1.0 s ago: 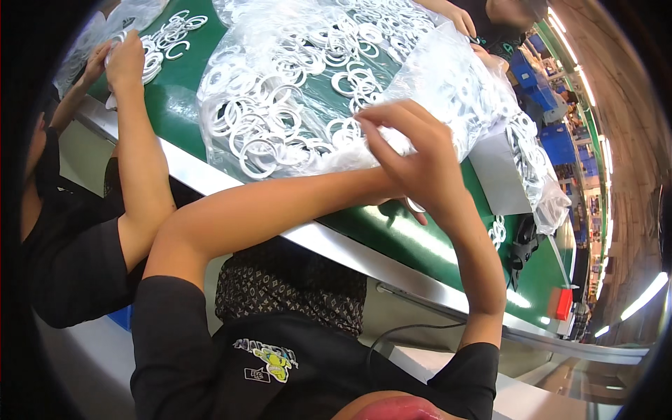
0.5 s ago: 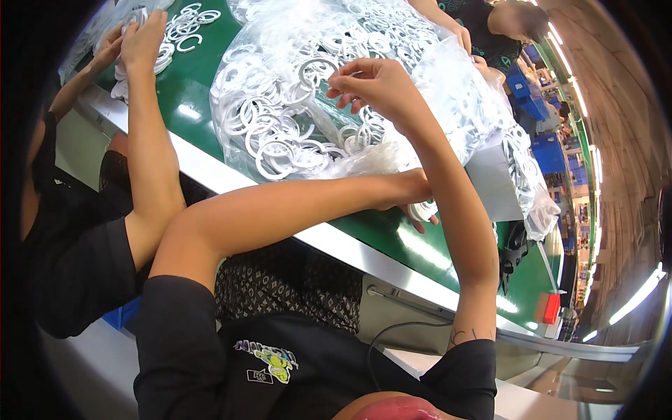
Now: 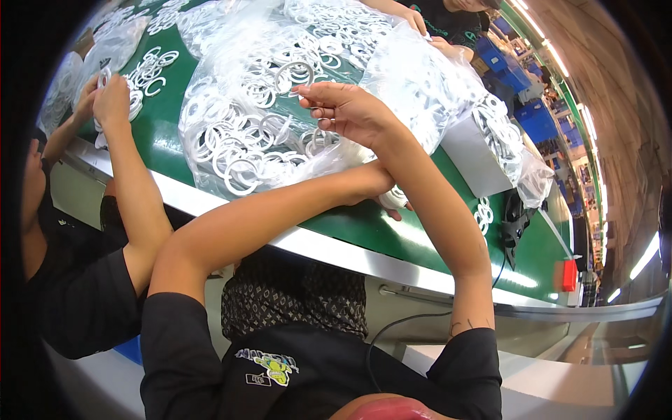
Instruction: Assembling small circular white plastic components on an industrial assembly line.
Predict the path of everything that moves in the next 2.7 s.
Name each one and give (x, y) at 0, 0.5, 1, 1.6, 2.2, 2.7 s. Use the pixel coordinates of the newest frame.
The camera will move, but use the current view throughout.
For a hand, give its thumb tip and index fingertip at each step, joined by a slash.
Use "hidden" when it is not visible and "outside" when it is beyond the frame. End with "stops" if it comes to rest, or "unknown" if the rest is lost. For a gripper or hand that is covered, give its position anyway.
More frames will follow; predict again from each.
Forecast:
stack of white plastic rings: (394, 196) (398, 175) (398, 171) (396, 172) (400, 185) (402, 183)
white plastic open ring: (294, 78) (421, 147) (423, 152) hidden hidden hidden
left hand: (420, 170)/(425, 181) (398, 139)/(415, 160) (400, 142)/(412, 157) (399, 147)/(412, 159) (407, 166)/(408, 178) (409, 165)/(408, 176)
right hand: (307, 91)/(295, 95) (432, 163)/(435, 151) (434, 172)/(438, 162) (419, 179)/(421, 165) (419, 173)/(416, 166) (417, 177)/(415, 179)

